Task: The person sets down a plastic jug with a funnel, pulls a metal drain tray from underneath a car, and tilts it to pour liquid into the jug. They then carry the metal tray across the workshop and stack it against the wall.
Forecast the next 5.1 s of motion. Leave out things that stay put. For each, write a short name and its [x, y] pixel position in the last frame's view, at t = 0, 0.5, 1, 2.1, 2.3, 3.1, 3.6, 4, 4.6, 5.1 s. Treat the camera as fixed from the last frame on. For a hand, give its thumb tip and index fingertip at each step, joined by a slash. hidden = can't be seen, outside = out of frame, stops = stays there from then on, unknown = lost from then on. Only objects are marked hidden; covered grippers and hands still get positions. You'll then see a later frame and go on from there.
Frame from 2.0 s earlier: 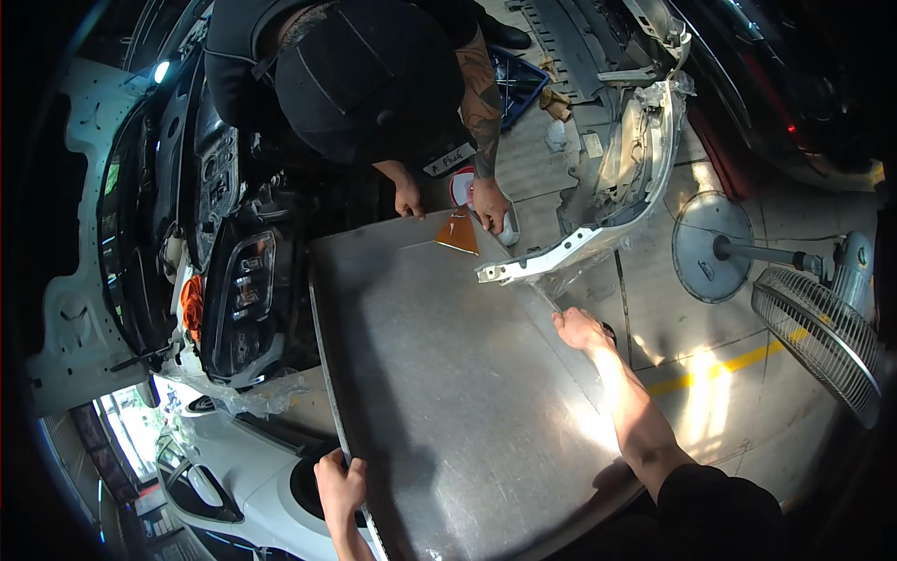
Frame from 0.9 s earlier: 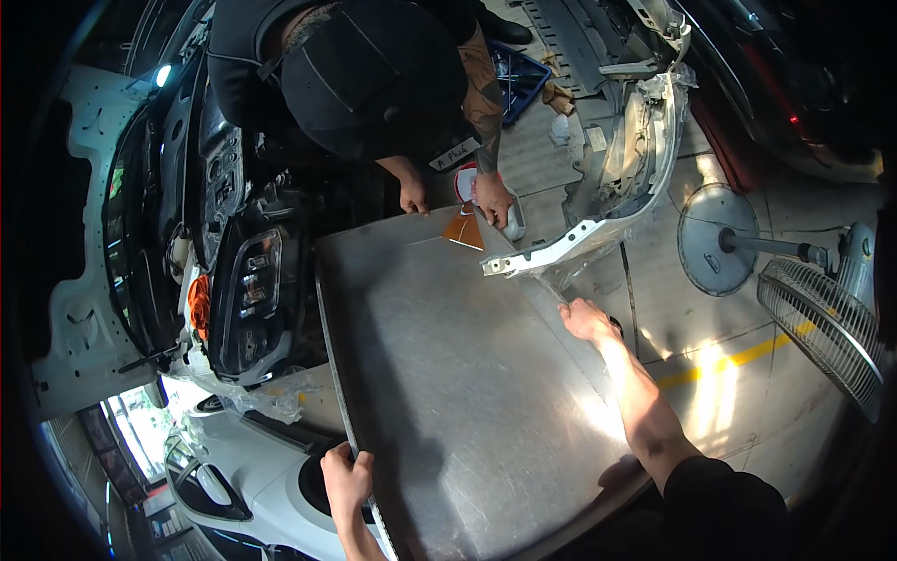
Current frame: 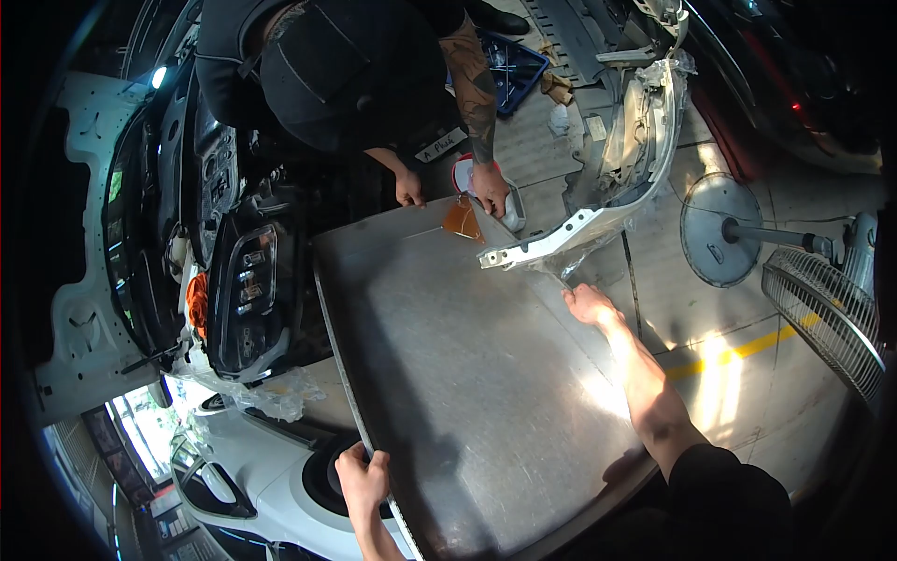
large rectangular metal drain tray: [471, 373] [473, 374] [472, 368] [513, 398] [513, 411] [503, 482] [581, 556] outside hidden hidden
left hand: [379, 455]/[379, 453] [379, 454]/[380, 455] [392, 460]/[391, 456] [498, 490]/[499, 488] [502, 497]/[503, 493] [485, 551]/[483, 545] outside outside unknown
right hand: [565, 293]/[575, 302] [566, 291]/[575, 301] [565, 295]/[574, 304] [582, 352]/[587, 345] [578, 365]/[584, 358] [586, 465]/[593, 453] [684, 537]/[691, 522] outside/[768, 554] unknown

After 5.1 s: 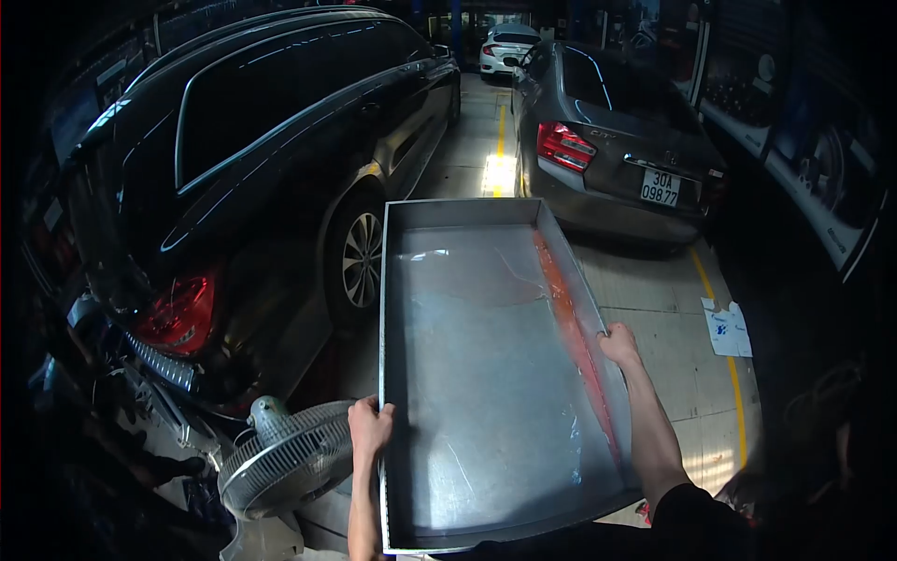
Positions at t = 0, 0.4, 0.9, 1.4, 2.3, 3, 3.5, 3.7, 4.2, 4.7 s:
large rectangular metal drain tray: [491, 376] [475, 244] [479, 152] [470, 116] [477, 85] [485, 72] [482, 63] [481, 61] [481, 56] [479, 54]
left hand: [387, 406]/[382, 403] [404, 244]/[400, 247] [433, 145]/[430, 149] [436, 109]/[432, 112] [457, 80]/[454, 81] [470, 66]/[467, 67] [469, 56]/[468, 57] stops
right hand: [599, 336]/[602, 332] [560, 236]/[565, 238] [531, 154]/[536, 157] [509, 117]/[514, 119] [503, 88]/[507, 89] [505, 76]/[508, 78] [500, 69]/[502, 71] [498, 68]/[500, 69] [497, 60]/[499, 61] [493, 57]/[495, 58]

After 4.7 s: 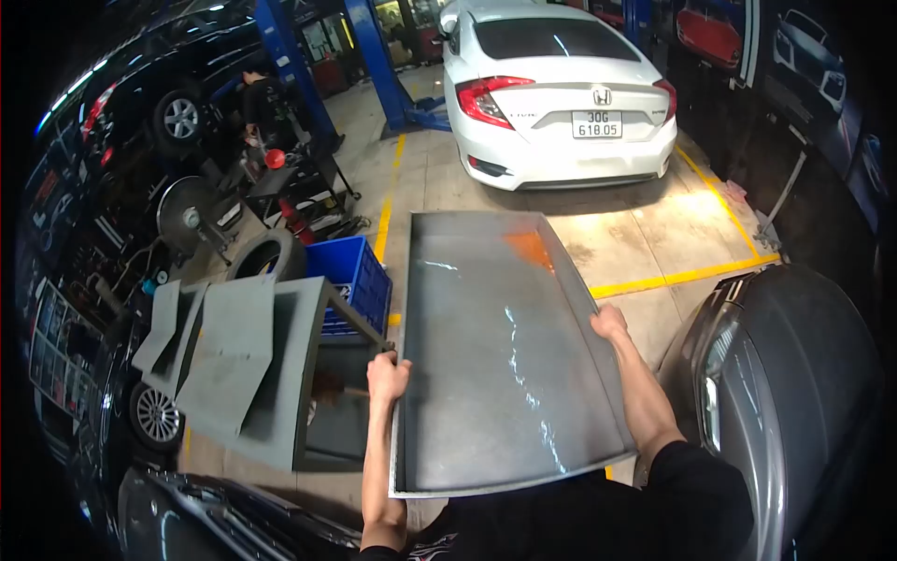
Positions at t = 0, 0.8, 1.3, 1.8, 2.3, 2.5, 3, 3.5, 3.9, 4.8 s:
large rectangular metal drain tray: [498, 351] [398, 149] [378, 113] [360, 96] [353, 89] [346, 90] [343, 81] [351, 72] [367, 62] [406, 40]
left hand: [406, 362]/[398, 360] [355, 147]/[351, 151] [349, 111]/[346, 115] [338, 94]/[337, 97] [333, 89]/[331, 92] [328, 90]/[326, 93] [328, 80]/[327, 82] [337, 70]/[336, 71] [354, 60]/[354, 61] [398, 38]/[398, 38]
right hand: [592, 312]/[600, 308] [449, 136]/[455, 139] [416, 104]/[421, 106] [392, 91]/[397, 92] [375, 84]/[379, 85] [369, 87]/[373, 87] [363, 77]/[366, 79] [369, 69]/[372, 70] [382, 63]/[384, 64] [418, 41]/[420, 42]

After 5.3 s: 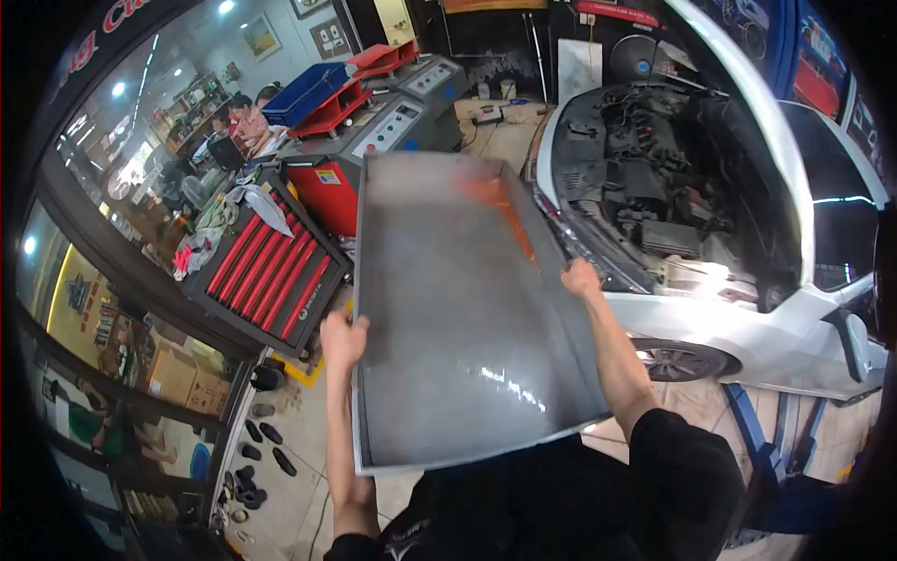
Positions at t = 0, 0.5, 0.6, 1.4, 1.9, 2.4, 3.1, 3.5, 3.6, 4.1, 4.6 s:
large rectangular metal drain tray: [462, 309] [449, 148] [454, 132] [496, 75] [509, 60] [497, 47] [491, 47] stops
left hand: [360, 327]/[349, 334] [391, 134]/[384, 138] [401, 116]/[395, 120] [470, 58]/[468, 60] [486, 48]/[483, 50] [476, 38]/[473, 40] [477, 33]/[475, 34] [481, 30]/[478, 31] [482, 29]/[479, 30] [485, 29]/[482, 30] [476, 40]/[473, 41]
right hand: [560, 276]/[567, 275] [529, 156]/[538, 159] [526, 138]/[536, 143] [543, 85]/[551, 88] [546, 67]/[552, 71] [524, 52]/[528, 54] [509, 61]/[512, 65] [511, 70]/[512, 73] [510, 69]/[511, 71] [509, 73]/[510, 74] [513, 66]/[514, 68]

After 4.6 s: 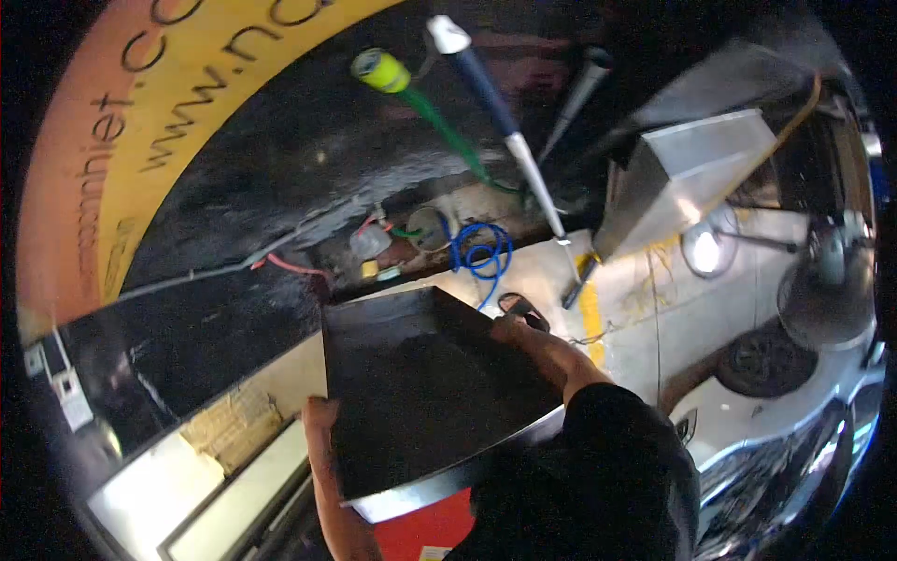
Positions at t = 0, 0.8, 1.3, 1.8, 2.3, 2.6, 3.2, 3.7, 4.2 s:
large rectangular metal drain tray: [423, 393] [528, 460] [607, 505] [718, 454] [756, 379] [757, 368] [762, 304] [748, 227] [747, 222]
left hand: [335, 404]/[327, 400] [440, 468]/[435, 473] [520, 513]/[514, 518] [646, 490]/[643, 492] [689, 409]/[684, 410] [697, 381]/[694, 382] [698, 330]/[692, 322] [714, 236]/[691, 225] [715, 229]/[687, 225]
right hand: [501, 336]/[503, 333] [571, 495]/[582, 487] [622, 535]/[633, 529] [741, 475]/[746, 469] [787, 391]/[790, 388] [782, 372]/[785, 372] [774, 287]/[775, 288] [743, 177]/[743, 178] [741, 368]/[742, 368]

